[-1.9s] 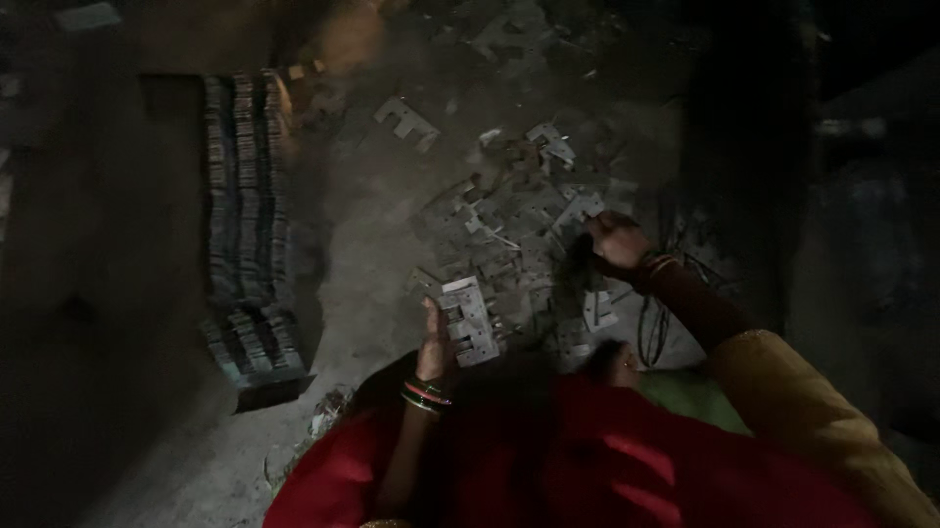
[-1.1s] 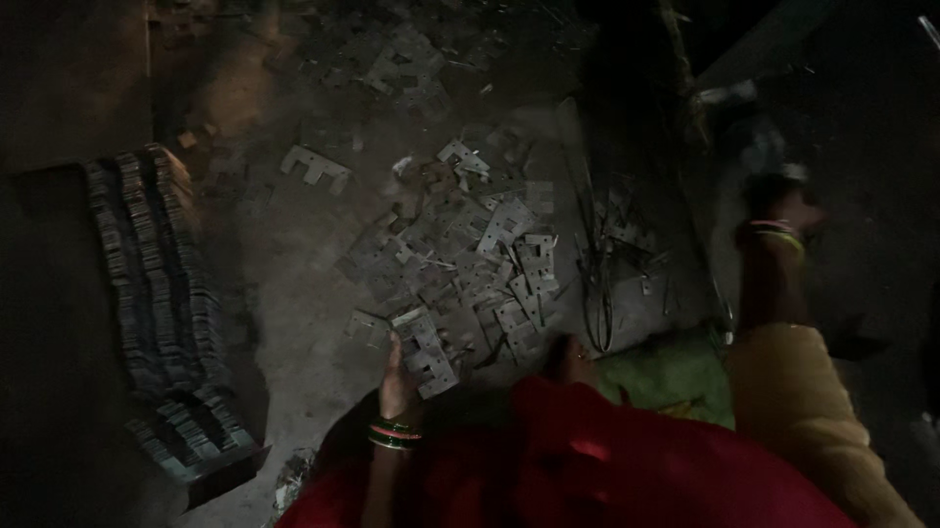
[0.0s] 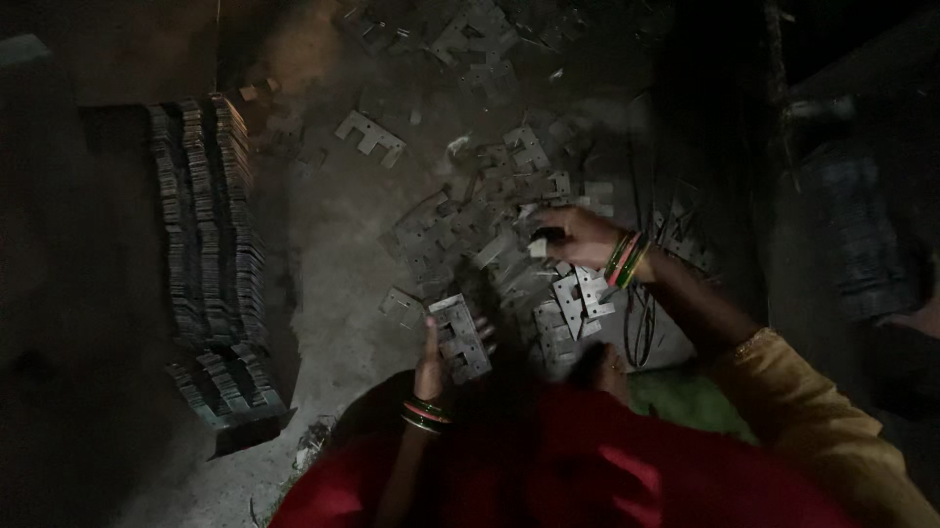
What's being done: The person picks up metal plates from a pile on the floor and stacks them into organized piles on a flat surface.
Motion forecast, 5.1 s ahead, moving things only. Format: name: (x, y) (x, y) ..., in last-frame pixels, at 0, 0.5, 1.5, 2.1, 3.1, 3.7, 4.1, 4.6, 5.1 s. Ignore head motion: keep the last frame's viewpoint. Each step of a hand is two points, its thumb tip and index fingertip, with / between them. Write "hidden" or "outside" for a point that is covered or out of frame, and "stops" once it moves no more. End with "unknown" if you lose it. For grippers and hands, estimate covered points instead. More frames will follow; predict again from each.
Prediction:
E-shaped metal plate: (570, 304) (570, 304) (570, 304) (570, 304) (570, 304) (570, 304) (570, 304) (577, 299) (576, 282)
left hand: (432, 318)/(464, 310) (435, 315)/(459, 306) (431, 312)/(462, 303) (444, 312)/(462, 302) (423, 312)/(461, 312) (410, 313)/(458, 307) (397, 312)/(447, 299) (398, 310)/(445, 297) (405, 309)/(445, 304)
right hand: (553, 243)/(536, 219) (577, 248)/(554, 235) (543, 254)/(522, 218) (562, 255)/(538, 245) (565, 237)/(565, 230) (600, 231)/(612, 231) (544, 273)/(560, 268) (575, 265)/(599, 277) (593, 250)/(609, 265)

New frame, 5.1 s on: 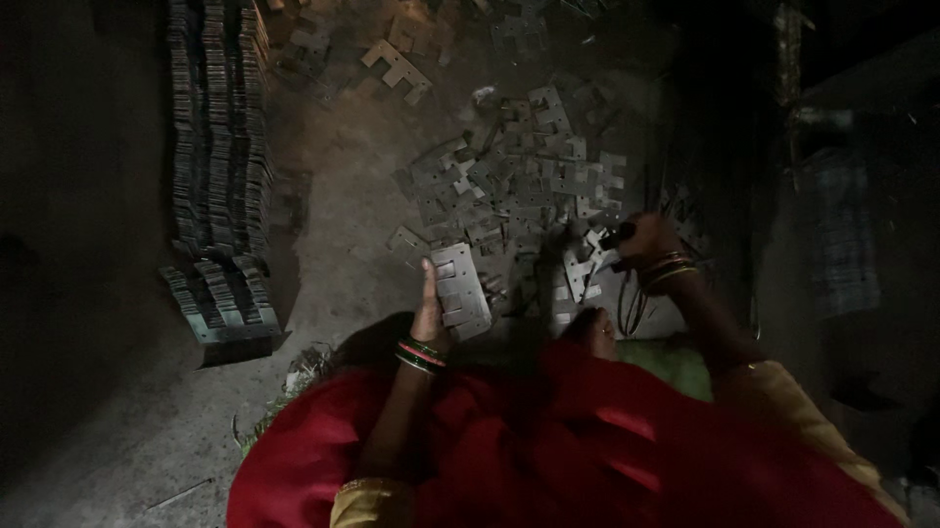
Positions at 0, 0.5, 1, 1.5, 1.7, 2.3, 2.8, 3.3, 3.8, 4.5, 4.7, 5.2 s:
E-shaped metal plate: hidden hidden hidden hidden hidden hidden hidden (559, 298) (552, 287) (518, 280) hidden hidden
left hand: (419, 263)/(456, 266) (443, 262)/(472, 259) (456, 266)/(483, 270) (454, 278)/(462, 269) (453, 274)/(470, 271) (451, 280)/(462, 274) (455, 280)/(461, 275) (468, 282)/(463, 273) (455, 273)/(468, 268) (452, 273)/(468, 266) (447, 280)/(465, 269) (434, 271)/(450, 265)
right hand: (613, 232)/(626, 249) (576, 274)/(595, 266) (617, 247)/(621, 242) (608, 246)/(618, 246) (604, 244)/(607, 232) (592, 260)/(590, 244) (580, 259)/(597, 244) (591, 243)/(590, 238) (573, 287)/(554, 272) (549, 281)/(528, 267) (596, 268)/(578, 257) (595, 271)/(597, 255)

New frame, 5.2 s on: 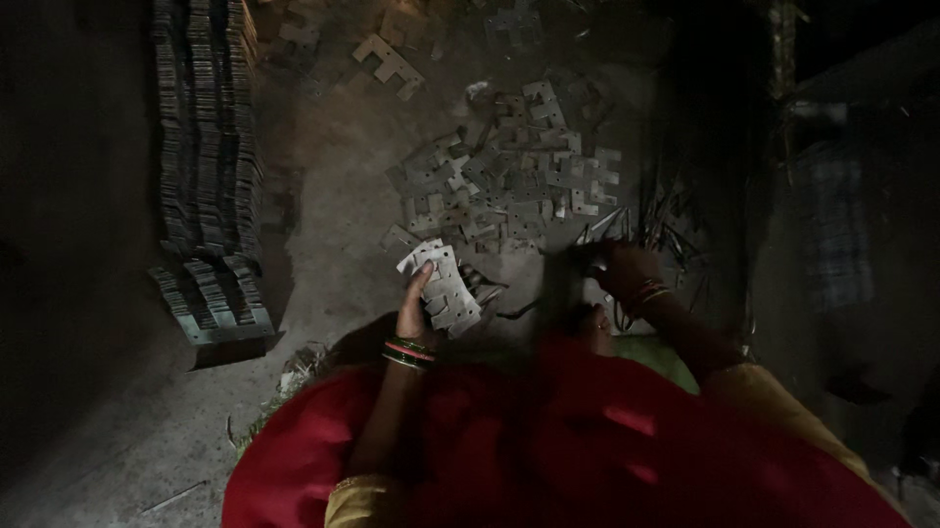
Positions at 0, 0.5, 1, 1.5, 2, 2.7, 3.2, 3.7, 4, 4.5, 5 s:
bundle of E-shaped metal plates: (444, 287) (453, 295) (452, 303) (445, 303) (449, 302) (447, 296) (450, 294) (466, 301) stops
E-shaped metal plate: (585, 264) (581, 231) hidden hidden hidden hidden hidden hidden hidden hidden hidden
E-shaped metal plate: hidden hidden hidden (525, 180) (487, 180) hidden hidden hidden hidden hidden hidden
left hand: (426, 269)/(443, 262) (450, 280)/(461, 276) (453, 298)/(467, 291) (438, 293)/(448, 287) (424, 279)/(446, 273) (420, 285)/(435, 274) (431, 280)/(448, 270) (448, 279)/(467, 275) (443, 286)/(461, 280) (453, 279)/(477, 275) (446, 280)/(471, 284)
right hand: (589, 267)/(591, 251) (600, 241)/(603, 229) (547, 225)/(535, 190) (548, 200)/(536, 172) (523, 237)/(509, 212) (555, 241)/(560, 214) (552, 234)/(530, 216) (575, 279)/(558, 253) (575, 281)/(562, 251) (532, 284)/(523, 252) (568, 222)/(565, 215)

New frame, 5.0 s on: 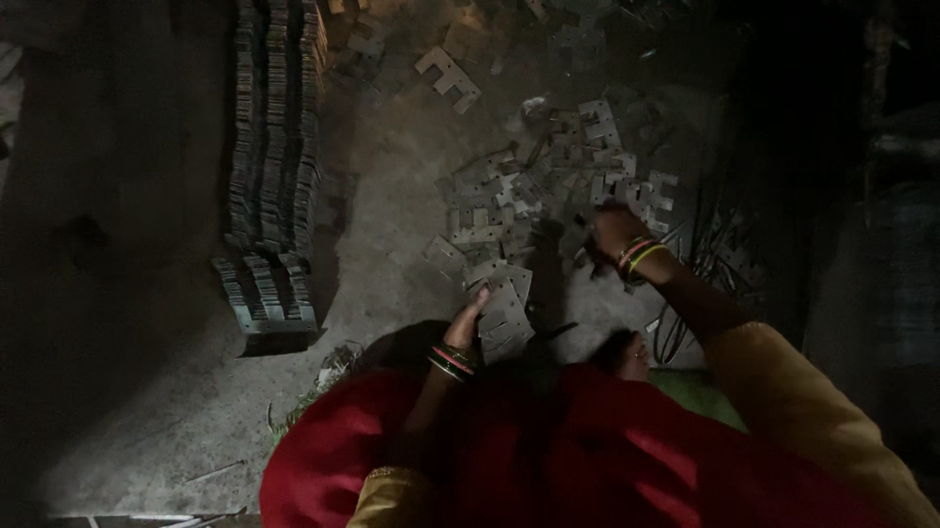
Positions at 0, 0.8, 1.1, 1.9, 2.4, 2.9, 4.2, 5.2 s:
bundle of E-shaped metal plates: (501, 305) (501, 306) (499, 307) (499, 305) (492, 318) (495, 311) (488, 315) (474, 317)
E-shaped metal plate: hidden hidden hidden (622, 206) (627, 214) (569, 244) hidden hidden
E-shaped metal plate: hidden hidden hidden (658, 190) (658, 190) (658, 190) (658, 190) (658, 223)
left hand: (480, 288)/(504, 293) (475, 302)/(505, 302) (478, 301)/(502, 299) (481, 325)/(482, 300) (474, 304)/(494, 300) (484, 302)/(501, 296) (470, 304)/(483, 300) (459, 310)/(473, 307)
right hand: (604, 236)/(601, 229) (626, 218)/(610, 192) (603, 249)/(592, 228) (601, 254)/(607, 258) (628, 238)/(638, 247) (586, 263)/(584, 247) (584, 256)/(582, 230) (650, 227)/(672, 225)

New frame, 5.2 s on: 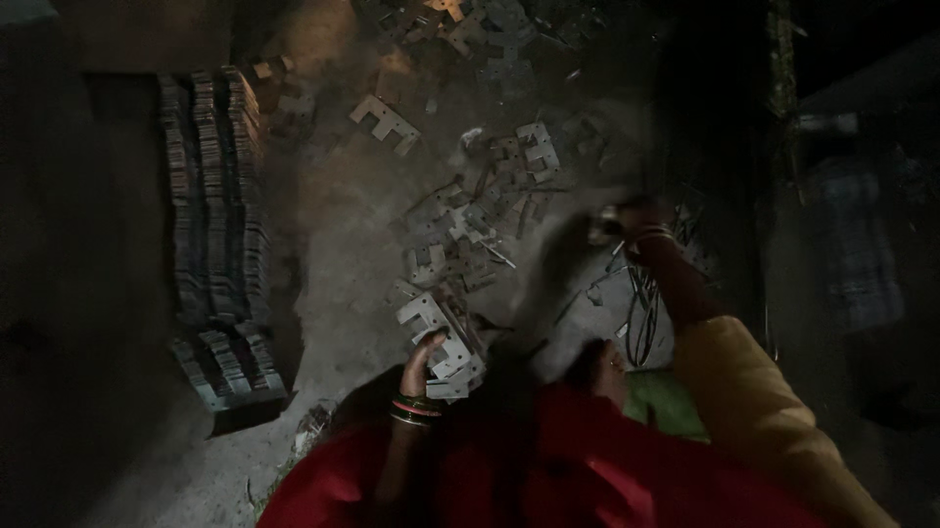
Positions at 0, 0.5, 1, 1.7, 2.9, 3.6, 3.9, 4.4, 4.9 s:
bundle of E-shaped metal plates: (444, 342) (362, 339) (352, 356) (365, 347) (388, 338) (448, 331) (434, 335) (436, 343) (431, 331)
E-shaped metal plate: (607, 226) (477, 326) (475, 301) (538, 244) (583, 302) stops
E-shaped metal plate: hidden hidden hidden hidden (514, 263) (513, 267) (600, 271) hidden hidden
left hand: (427, 337)/(441, 331) (352, 336)/(356, 327) (337, 355)/(342, 343) (344, 353)/(351, 338) (359, 336)/(368, 326) (429, 319)/(449, 308) (423, 326)/(438, 317) (419, 334)/(435, 322) (410, 326)/(434, 315)
right hand: (603, 228)/(624, 223) (529, 331)/(525, 325) (505, 288)/(502, 265) (560, 265)/(555, 264) (623, 250)/(622, 246) (525, 284)/(501, 267) (607, 270)/(601, 261) (600, 229)/(619, 240) (512, 287)/(498, 260)

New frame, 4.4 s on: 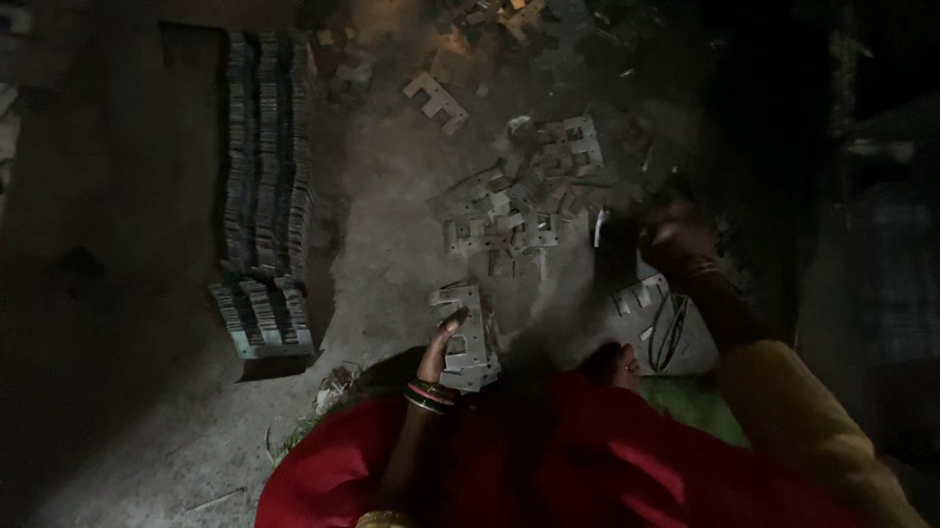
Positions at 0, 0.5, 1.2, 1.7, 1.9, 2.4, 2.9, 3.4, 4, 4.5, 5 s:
bundle of E-shaped metal plates: (467, 334) (464, 322) (485, 299) (481, 329) (474, 318) (468, 319) (466, 318) (470, 318) (471, 325) (488, 318) (484, 319)
left hand: (451, 324)/(467, 314) (443, 314)/(467, 306) (483, 293)/(487, 283) (482, 333)/(464, 309) (444, 297)/(444, 290) (418, 295)/(442, 271) (411, 295)/(430, 264) (419, 297)/(454, 285) (420, 307)/(446, 281) (337, 335)/(268, 275) (274, 327)/(214, 264)
right hand: (643, 236)/(662, 249) (551, 286)/(539, 258) (519, 312)/(528, 247) (501, 338)/(498, 292) (492, 339)/(485, 286) (484, 352)/(484, 278) (486, 355)/(481, 281) (483, 349)/(494, 279) (478, 353)/(491, 275) (497, 329)/(493, 287) (503, 340)/(489, 292)

